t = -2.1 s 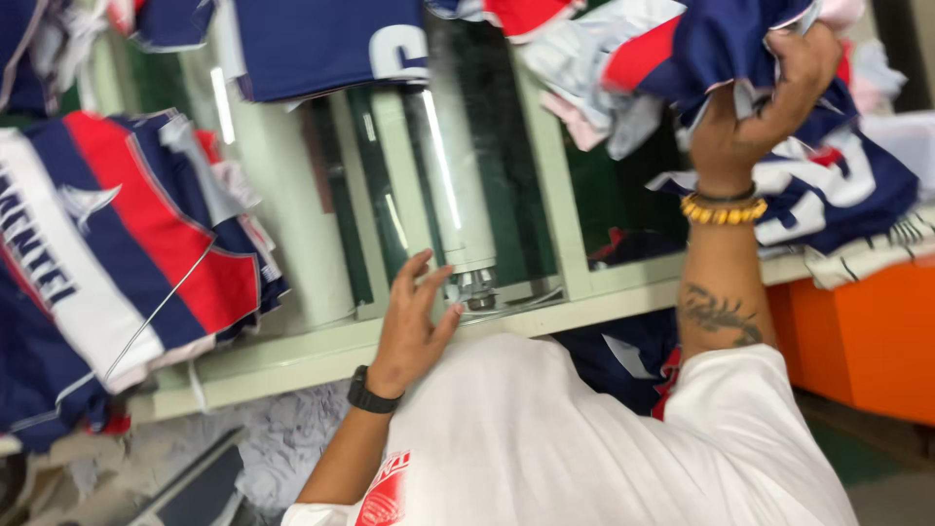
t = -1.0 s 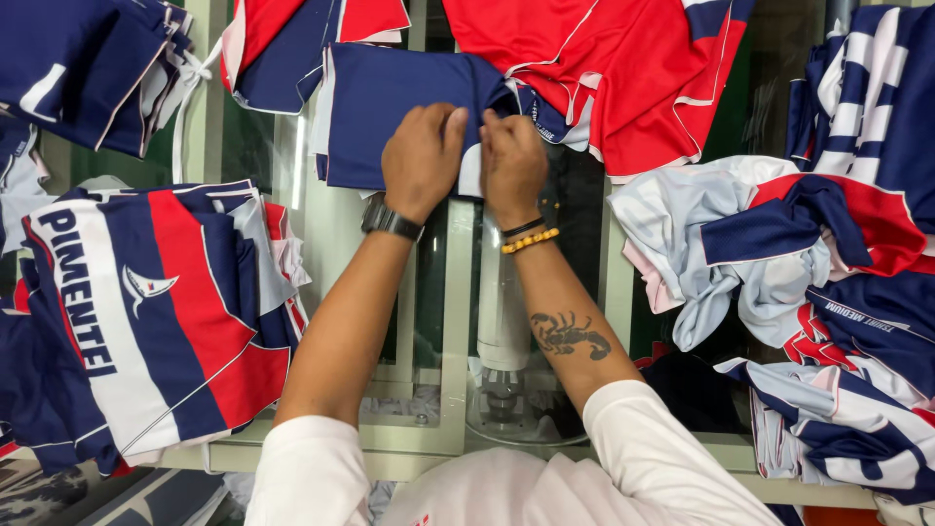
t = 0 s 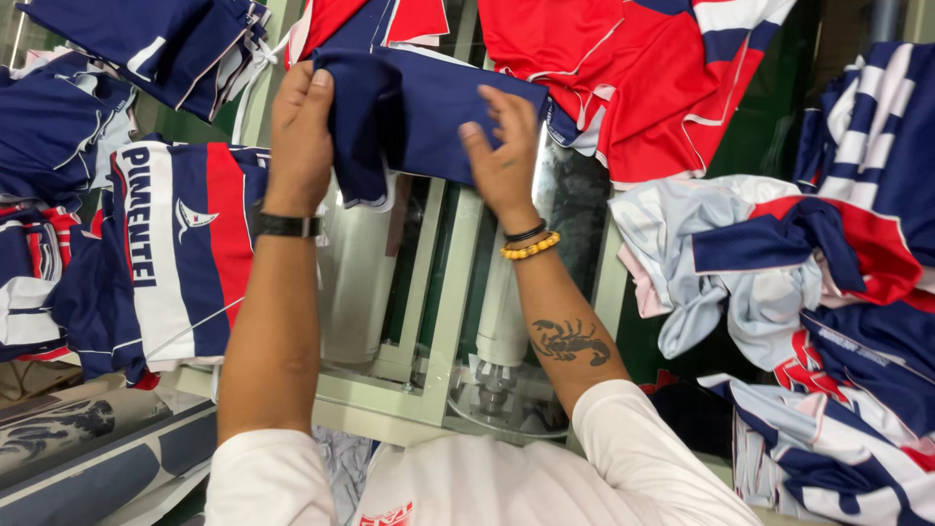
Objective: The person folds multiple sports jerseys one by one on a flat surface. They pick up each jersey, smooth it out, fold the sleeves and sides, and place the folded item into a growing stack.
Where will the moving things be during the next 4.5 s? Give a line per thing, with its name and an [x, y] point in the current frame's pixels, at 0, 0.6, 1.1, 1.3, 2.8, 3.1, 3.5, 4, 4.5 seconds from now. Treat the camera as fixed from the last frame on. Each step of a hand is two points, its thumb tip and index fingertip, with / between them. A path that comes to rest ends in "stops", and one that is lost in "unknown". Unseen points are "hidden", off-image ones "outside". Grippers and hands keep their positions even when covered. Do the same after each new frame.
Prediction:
navy ROSAS 19 jersey panel: [365, 124] [398, 219] [407, 320] [420, 360] hidden [522, 305] [519, 312] [516, 305] [518, 350]
left hand: [324, 71]/[345, 71] [260, 170]/[286, 176] [290, 180]/[307, 204] [305, 185]/[321, 204] unknown
right hand: [463, 125]/[486, 80] [511, 246]/[514, 224] [529, 378]/[552, 326] [544, 433]/[579, 383] unknown

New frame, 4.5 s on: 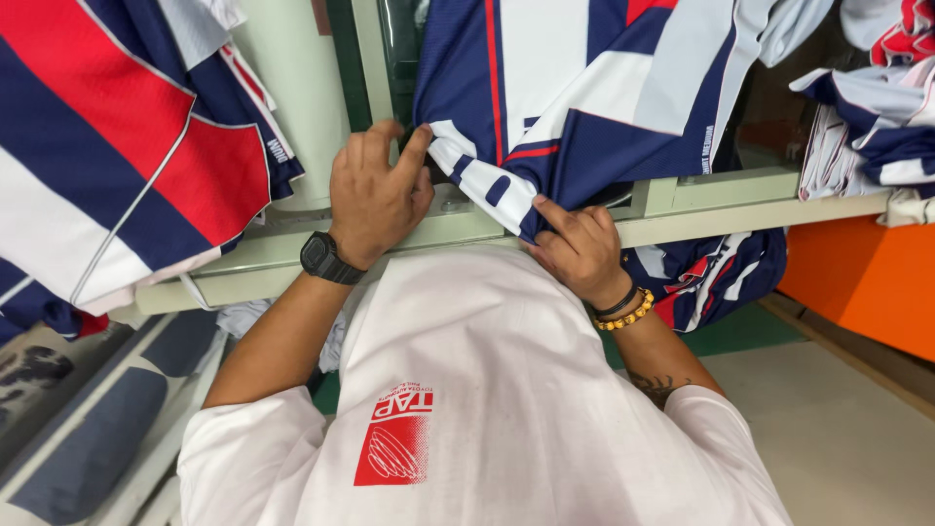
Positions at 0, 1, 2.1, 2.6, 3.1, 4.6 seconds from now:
navy ROSAS 19 jersey panel: [562, 102] [577, 43] [550, 36] outside outside outside
navy PIMENTEL 24 jersey: [102, 153] [102, 153] [102, 153] [102, 153] [102, 153] outside
left hand: [425, 169]/[431, 125] [366, 161]/[369, 164] [381, 139]/[384, 125] [390, 289]/[384, 265] [113, 272]/[70, 263] outside
right hand: [526, 236]/[545, 236] [776, 159]/[795, 159] [666, 160]/[665, 138] outside outside [158, 98]/outside

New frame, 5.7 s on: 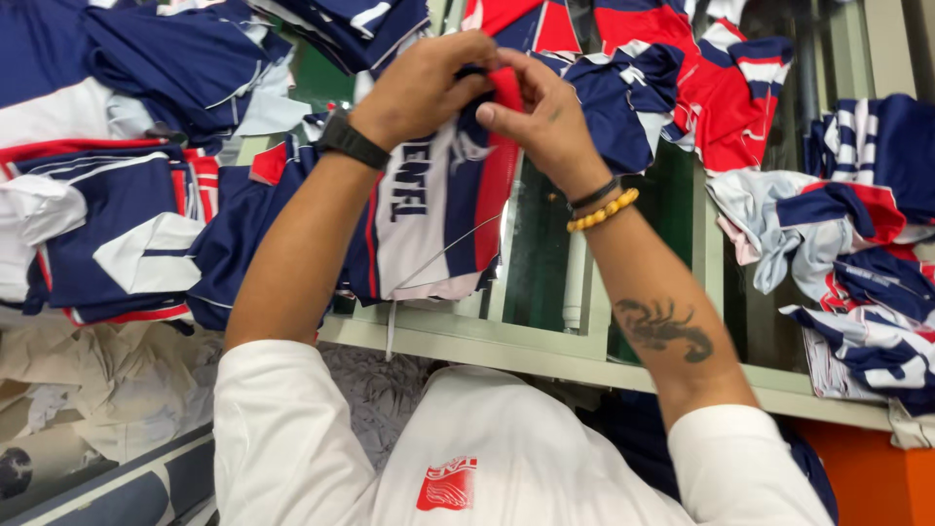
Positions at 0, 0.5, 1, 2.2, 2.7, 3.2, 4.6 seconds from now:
navy PIMENTEL 24 jersey: [438, 190] [665, 183] [689, 209] [614, 326] [583, 260] hidden [605, 325]
left hand: [491, 82]/[491, 58] [571, 124]/[570, 99] [565, 201]/[574, 184] [485, 204]/[483, 182] unknown

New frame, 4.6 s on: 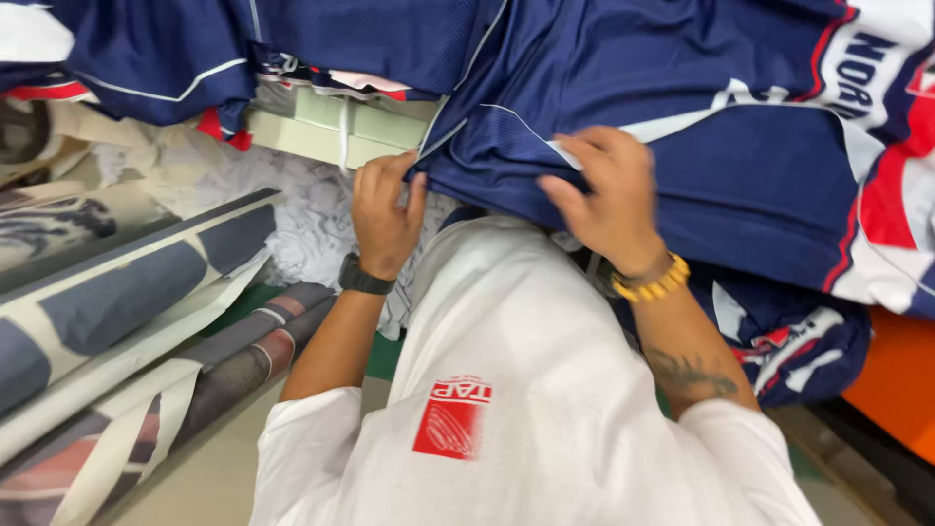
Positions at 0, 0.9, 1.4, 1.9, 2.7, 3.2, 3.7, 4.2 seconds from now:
navy PIMENTEL 24 jersey: [687, 146] [587, 142] [589, 125] [658, 53] [722, 309] stops
left hand: [421, 178]/[413, 154] [396, 174]/[399, 167] [472, 8]/outside [604, 119]/[637, 81] [766, 435]/[843, 416] [676, 297]/[695, 239] [437, 64]/[401, 26] [211, 82]/[179, 54]
right hand: [549, 190]/[572, 146] [707, 276]/[738, 243] outside [647, 159]/[740, 98] [855, 442]/[862, 464] [815, 324]/[856, 342] outside [426, 128]/[440, 63]

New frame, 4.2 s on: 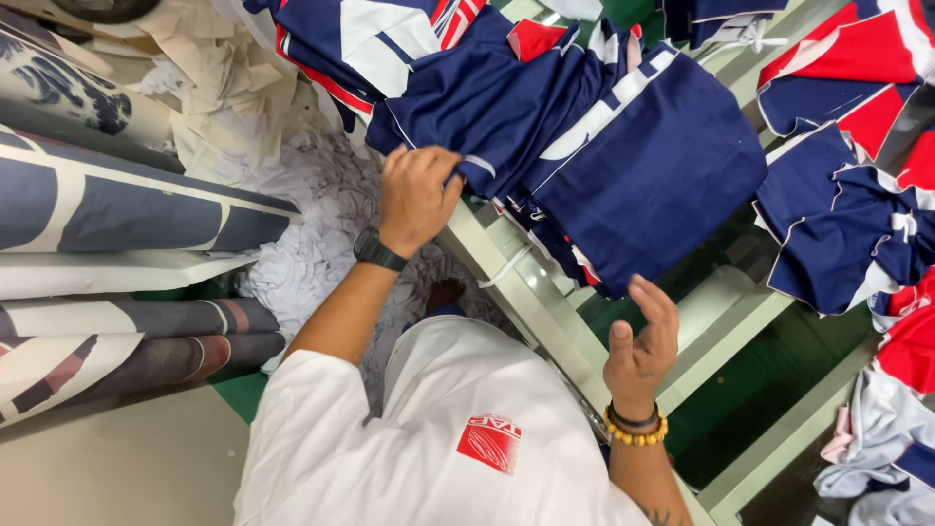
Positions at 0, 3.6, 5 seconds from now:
navy NORTH jersey front panel: [643, 175] [922, 409] [659, 385]
left hand: [461, 178]/[458, 153] [895, 251]/outside [561, 366]/[571, 362]
right hand: [616, 317]/[634, 288] outside [672, 523]/[691, 524]

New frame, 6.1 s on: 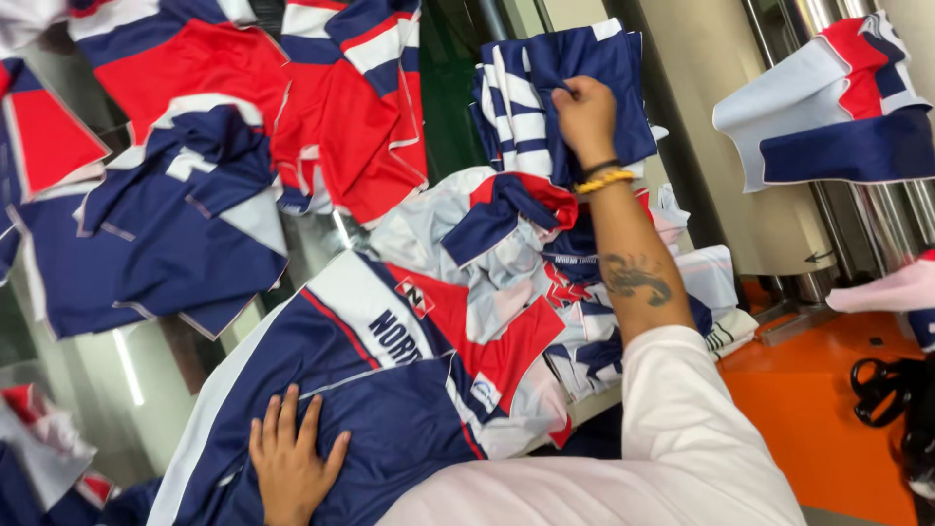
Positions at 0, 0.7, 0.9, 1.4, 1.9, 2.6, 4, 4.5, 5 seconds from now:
bunch of folded navy numbered jersey panels: [570, 102] [574, 118] [572, 119] [645, 130] [646, 131] [689, 140] [647, 143] [639, 141] [675, 147]
left hand: [345, 433]/[317, 397] [503, 171]/[502, 143] [527, 193]/[537, 154] [529, 170]/[516, 148] [536, 178]/[517, 149] [530, 159]/[523, 149] [539, 144]/[519, 150] [575, 195]/[587, 157] [539, 151]/[518, 145]
right hand: [552, 85]/[558, 80] [524, 116]/[548, 104] [537, 135]/[558, 115] [675, 95]/[660, 90] [666, 82]/[666, 67] [733, 80]/[724, 82] [614, 102]/[624, 92] [647, 97]/[646, 83] [689, 89]/[688, 81]

